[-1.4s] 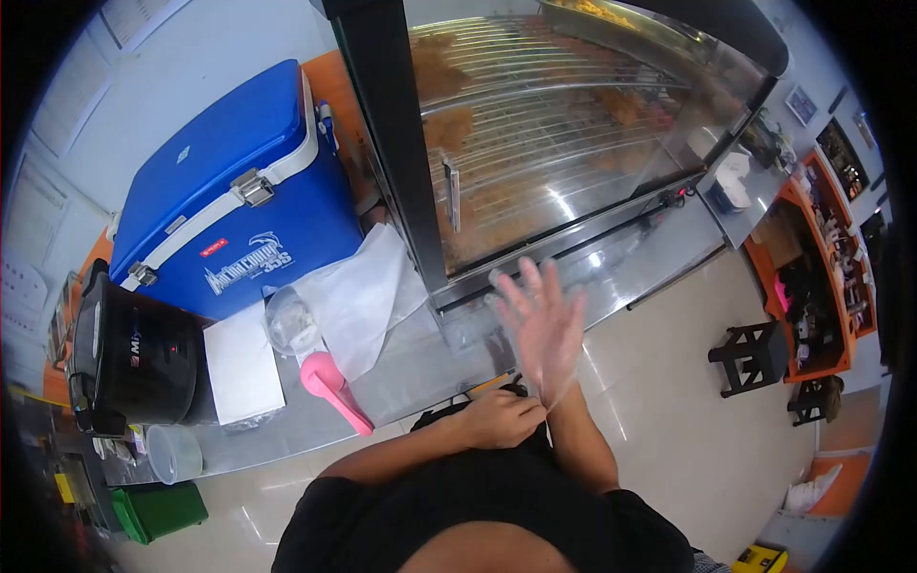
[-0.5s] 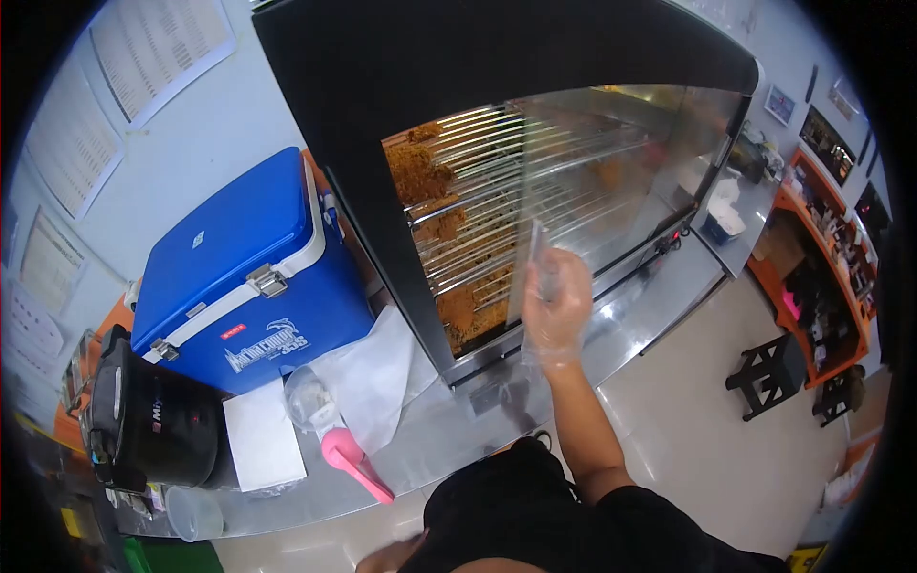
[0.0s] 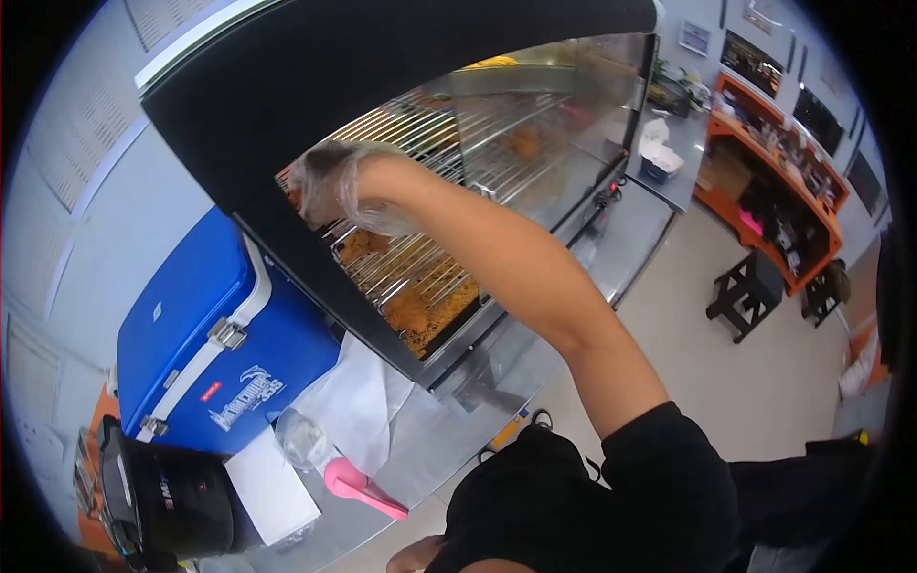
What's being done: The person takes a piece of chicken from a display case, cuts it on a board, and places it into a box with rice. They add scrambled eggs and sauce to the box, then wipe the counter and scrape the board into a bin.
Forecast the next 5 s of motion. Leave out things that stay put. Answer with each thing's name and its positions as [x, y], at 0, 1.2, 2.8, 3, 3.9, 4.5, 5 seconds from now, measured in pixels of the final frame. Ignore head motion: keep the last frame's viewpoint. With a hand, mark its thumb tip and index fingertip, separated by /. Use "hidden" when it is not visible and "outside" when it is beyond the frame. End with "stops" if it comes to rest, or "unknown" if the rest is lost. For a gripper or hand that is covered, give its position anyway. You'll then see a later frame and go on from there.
sliding glass door: [533, 155] [531, 186] hidden hidden hidden hidden hidden
fried chicken piece: [298, 193] [728, 340] [607, 105] stops
white cutting board: hidden hidden [598, 105] [598, 105] [598, 106] [600, 109] [616, 112]
left hand: [459, 543]/[458, 536] [456, 217]/[450, 269] unknown
right hand: [323, 211]/[324, 195] [745, 334]/[729, 326] unknown

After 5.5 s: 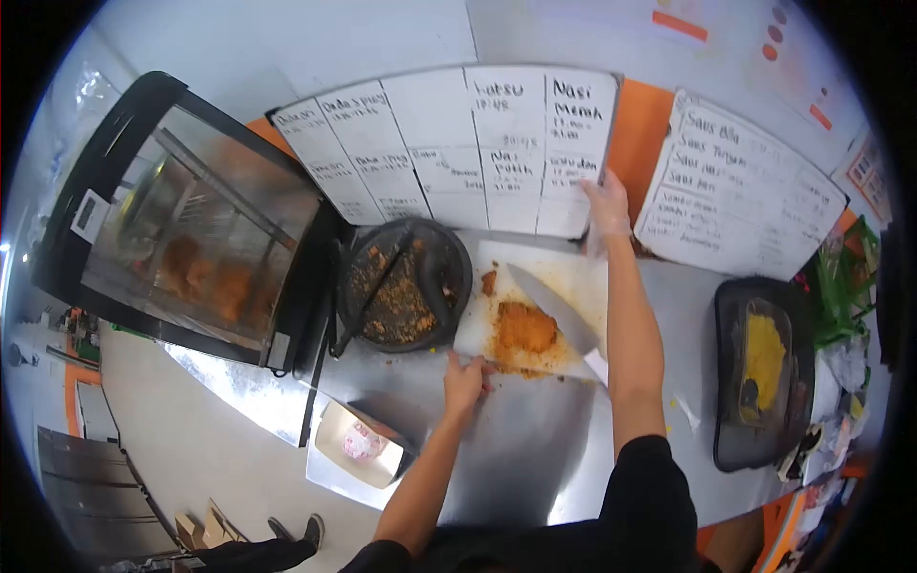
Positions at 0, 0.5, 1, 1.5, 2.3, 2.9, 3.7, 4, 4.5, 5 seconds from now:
fried chicken piece: [526, 327] [536, 328] [555, 332] stops
white-handled knife: [569, 324] [575, 322] [560, 337] [561, 356] [548, 350] [542, 351] [571, 347] [569, 352] [574, 347] [573, 342]
left hand: [481, 356]/[453, 348] [523, 337]/[512, 322] [546, 269]/[543, 259] [585, 277]/[580, 249] [563, 274]/[558, 250] [554, 266]/[544, 241] [589, 264]/[583, 237] [594, 269]/[592, 247] [597, 262]/[593, 238] [590, 277]/[589, 257]
right hand: [581, 181]/[591, 164] [605, 377]/[611, 359] [572, 384]/[576, 389] [565, 378]/[571, 388] [552, 378]/[563, 389] [549, 384]/[561, 389] [570, 386]/[583, 391] [565, 380]/[577, 389] [572, 381]/[584, 390] [562, 377]/[577, 384]

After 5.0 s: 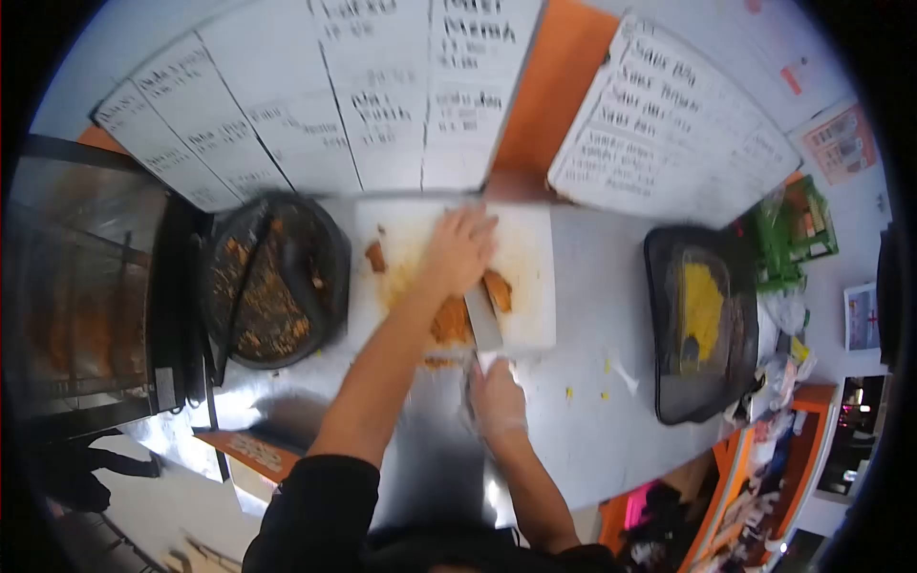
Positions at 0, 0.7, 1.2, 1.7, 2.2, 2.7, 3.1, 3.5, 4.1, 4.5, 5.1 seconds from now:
fried chicken piece: [461, 312] [461, 312] [432, 315] [401, 424] [293, 460] [295, 470] [299, 482] [311, 489] stops
white-handled knife: [483, 318] [545, 288] [549, 313] stops
paper takeout box: [255, 461] [255, 461] [255, 461] [255, 461] [268, 473] [275, 473] [282, 480] stops
left hand: [497, 239]/[493, 213] [382, 533]/[379, 529] outside [241, 530]/[221, 510] [277, 493]/[264, 459] [278, 492]/[259, 460] [286, 497]/[255, 464] [199, 514]/[215, 513] [194, 531]/[206, 528] outside outside/[562, 570]
right hand: [476, 364]/[495, 367] [524, 336]/[556, 313] [404, 335]/[423, 298] [354, 444]/[370, 415] [277, 476]/[277, 458] [286, 491]/[282, 470] [284, 499]/[280, 478] [202, 527]/[202, 517] [187, 522]/[182, 511] outside/[352, 566] [650, 532]/[649, 519]

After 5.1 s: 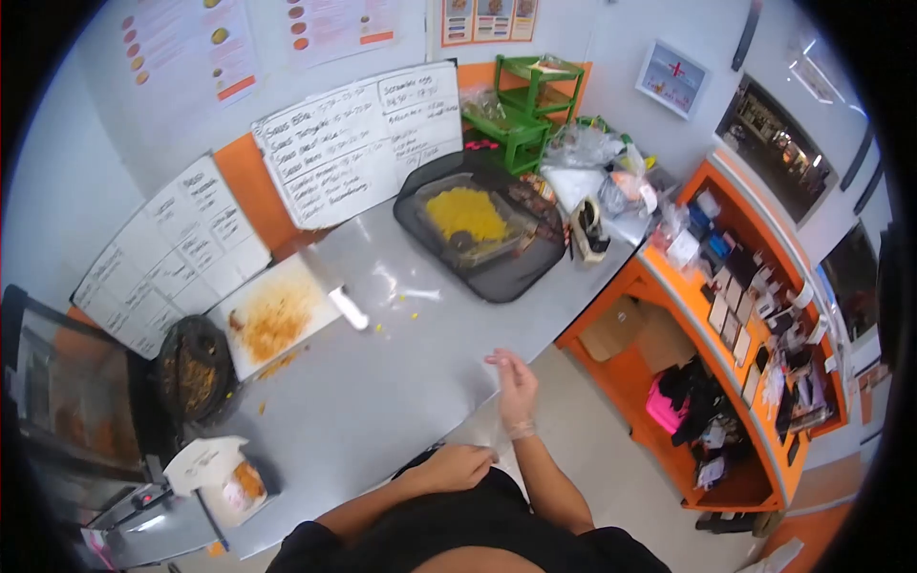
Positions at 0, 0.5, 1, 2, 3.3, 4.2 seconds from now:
green sauce packet: hidden hidden hidden [410, 544] [216, 487] [216, 483]
left hand: [491, 467]/[489, 461] [555, 337]/[559, 335] [572, 320]/[559, 318] [417, 545]/[408, 538] outside [210, 488]/[205, 481]
right hand: [504, 356]/[498, 349] [534, 116]/[534, 112] [508, 110]/[510, 112] [387, 543]/[382, 543] [208, 480]/[211, 474] [276, 535]/[279, 532]

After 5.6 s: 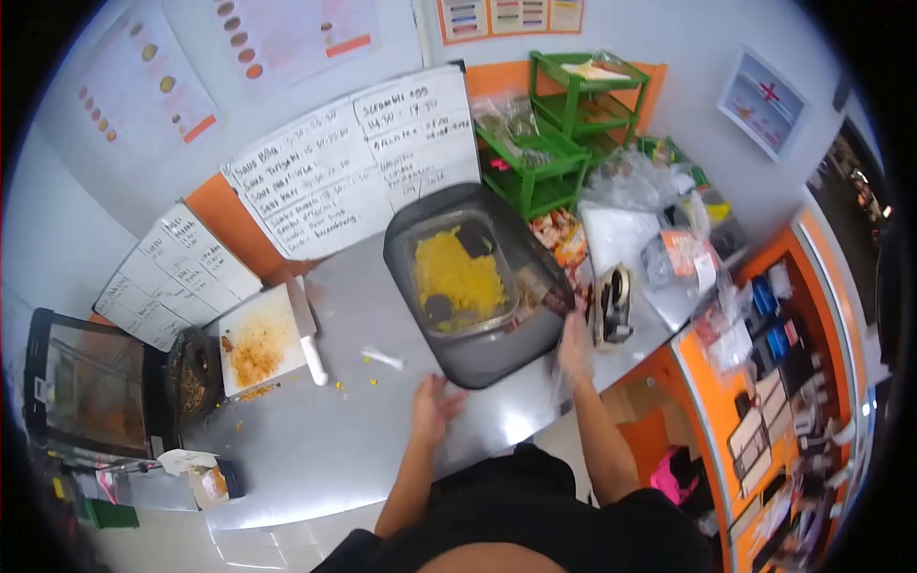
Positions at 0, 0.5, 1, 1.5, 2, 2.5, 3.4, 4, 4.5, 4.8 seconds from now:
black mesh food cover: [477, 284] [482, 281] [428, 157] [412, 152] [410, 165] stops
small grey scoop: [438, 308] [438, 308] [438, 308] [438, 309] [456, 294] [455, 291] [447, 309] stops
left hand: [426, 372]/[434, 372] [444, 365]/[451, 373] [333, 201]/[344, 188] [302, 169]/[323, 157] [316, 181]/[341, 196] [441, 343]/[429, 329] [440, 342]/[426, 316] stops
right hand: [572, 320]/[579, 303] [599, 301]/[592, 302] [506, 278]/[505, 270] [462, 316]/[465, 316] [478, 317]/[480, 311] [474, 315]/[475, 312] [466, 322]/[469, 324] [469, 322]/[469, 322] [473, 319]/[473, 319] [458, 321]/[463, 326]

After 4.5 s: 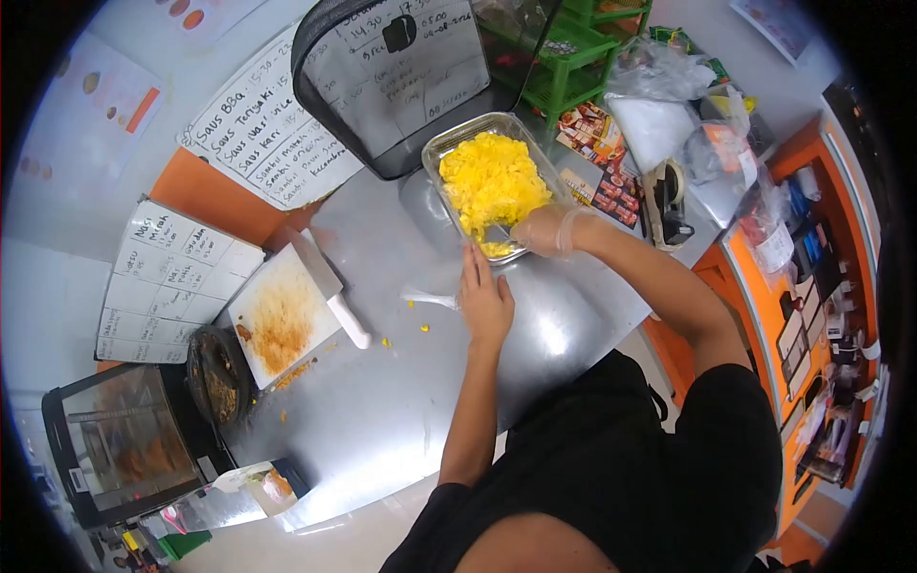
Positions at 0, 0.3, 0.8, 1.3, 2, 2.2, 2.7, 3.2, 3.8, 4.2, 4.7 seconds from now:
small grey scoop: [497, 233] [497, 235] [496, 235] [487, 223] [493, 238] [493, 240] [505, 228] [537, 219] [285, 504] [261, 510] [259, 510]
portion of scrambled egg: hidden hidden hidden hidden [489, 238] [489, 237] [503, 226] [532, 218] [280, 505] [265, 517] [264, 518]
left hand: [500, 277]/[475, 244] [504, 272]/[480, 240] [516, 267]/[486, 237] [501, 271]/[473, 241] [510, 276]/[479, 238] [514, 276]/[485, 236] [514, 266]/[480, 230] [479, 330]/[468, 322] [315, 553]/[318, 549] [332, 569]/[336, 566] [265, 534]/[264, 529]
right hand: [531, 235]/[528, 234] [516, 240]/[521, 245] [515, 242]/[519, 247] [505, 237]/[512, 239] [511, 240]/[512, 245] [518, 235]/[519, 244] [533, 230]/[527, 239] [564, 237]/[553, 237] [294, 501]/[298, 501] [276, 514]/[269, 510] [277, 516]/[266, 510]

